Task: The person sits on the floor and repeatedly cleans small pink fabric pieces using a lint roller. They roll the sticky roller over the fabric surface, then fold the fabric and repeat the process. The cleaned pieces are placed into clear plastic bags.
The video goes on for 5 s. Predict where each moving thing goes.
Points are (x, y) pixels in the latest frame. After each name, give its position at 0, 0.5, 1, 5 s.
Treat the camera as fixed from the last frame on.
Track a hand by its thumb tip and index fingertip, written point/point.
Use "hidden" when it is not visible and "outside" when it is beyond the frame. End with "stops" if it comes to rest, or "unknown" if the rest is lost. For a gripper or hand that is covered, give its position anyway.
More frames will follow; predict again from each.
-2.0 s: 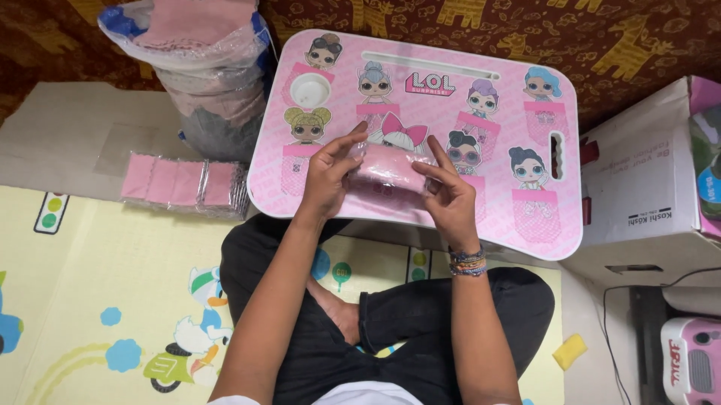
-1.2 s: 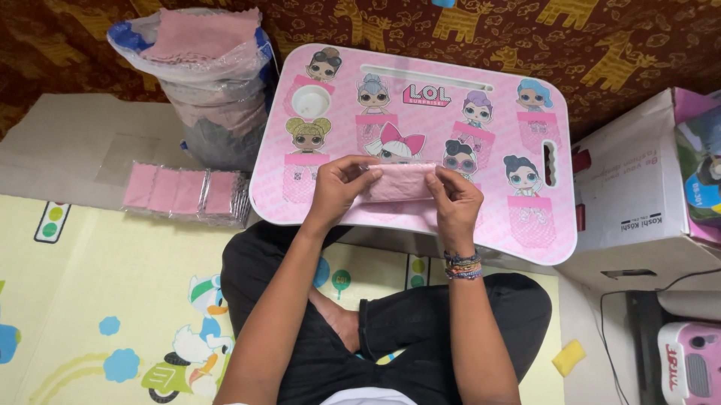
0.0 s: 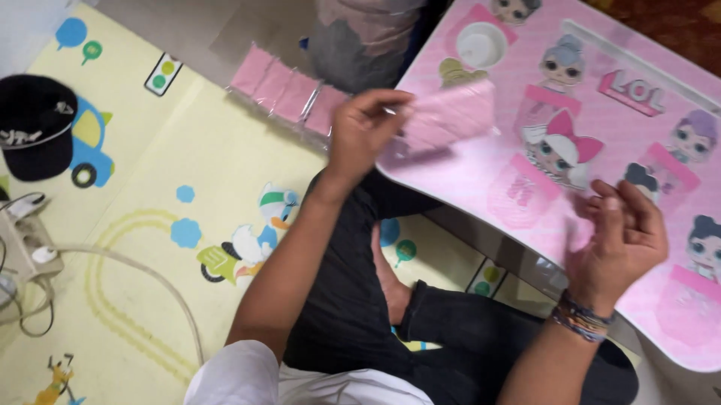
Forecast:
pink cloth in clear plastic sleeve: (448, 116) (278, 144) (320, 103) (322, 106)
left hand: (410, 112)/(409, 98) (257, 152)/(254, 148) (301, 112)/(298, 107) outside
right hand: (610, 194)/(619, 185) (604, 192)/(596, 184) (560, 211)/(583, 187) (584, 185)/(591, 176)

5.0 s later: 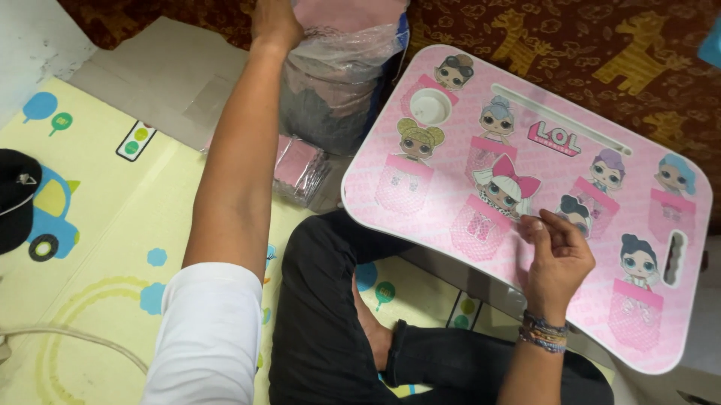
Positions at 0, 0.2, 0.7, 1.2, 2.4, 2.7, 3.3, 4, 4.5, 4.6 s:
grey and pink zigzag-edged cloth: (344, 13) (343, 10) (346, 5) hidden (557, 216) (531, 222) stops
blue lint roller: (712, 47) (712, 47) (712, 47) (712, 47) (712, 47) (712, 47) (712, 47) outside (594, 279) (598, 252)
left hand: (294, 30)/(291, 10) (288, 27)/(293, 19) outside unknown
right hand: (536, 222)/(540, 213) (537, 227)/(539, 216) (545, 230)/(545, 219) (525, 238)/(540, 222) (630, 275)/(624, 266) (586, 273)/(580, 262) outside/(688, 64) outside (590, 301)/(569, 289) (595, 272)/(575, 263)

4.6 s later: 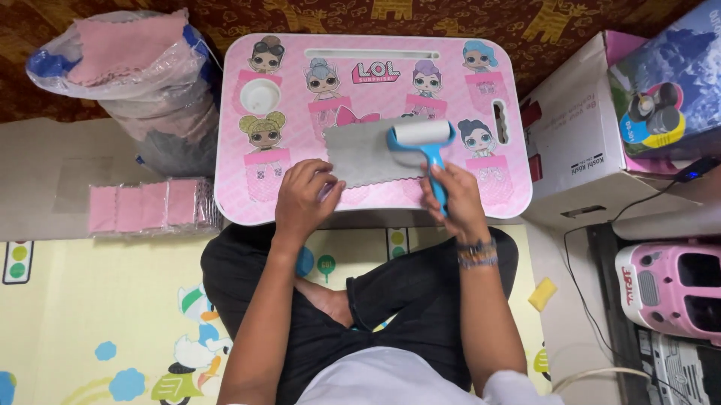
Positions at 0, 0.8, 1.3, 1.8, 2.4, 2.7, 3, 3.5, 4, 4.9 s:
blue lint roller: (427, 150) (439, 194) (398, 135) (409, 182) (366, 134) (375, 163) (372, 201) (341, 143) (393, 201) (401, 199)
left hand: (342, 183)/(334, 183) (340, 184)/(332, 186) (340, 183)/(333, 187) (339, 183)/(331, 188) (323, 172)/(320, 174) (314, 167)/(313, 169) (305, 166)/(303, 162) (298, 163)/(291, 153) (317, 171)/(304, 153) (326, 175)/(316, 155)
right hand: (434, 165)/(423, 166) (446, 216)/(433, 215) (402, 152)/(394, 154) (415, 204)/(405, 205) (369, 152)/(362, 156) (380, 182)/(371, 184) (380, 224)/(370, 225) (342, 163)/(335, 168) (398, 226)/(386, 226) (407, 222)/(395, 223)

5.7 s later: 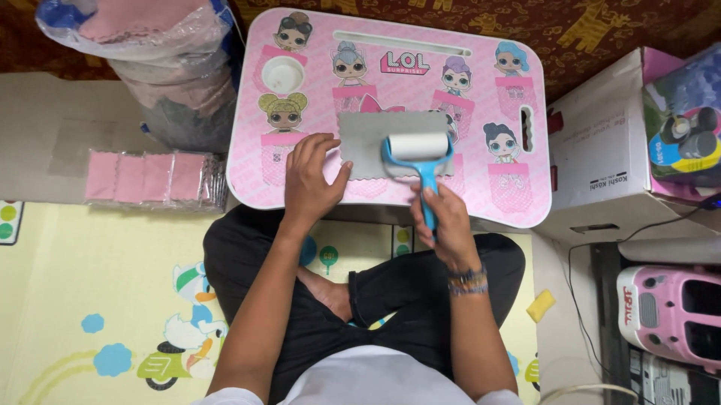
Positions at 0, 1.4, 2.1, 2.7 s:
blue lint roller: (424, 164) (569, 81) outside outside
right hand: (426, 187)/(413, 188) (565, 105)/(544, 101) outside (420, 128)/(415, 111)

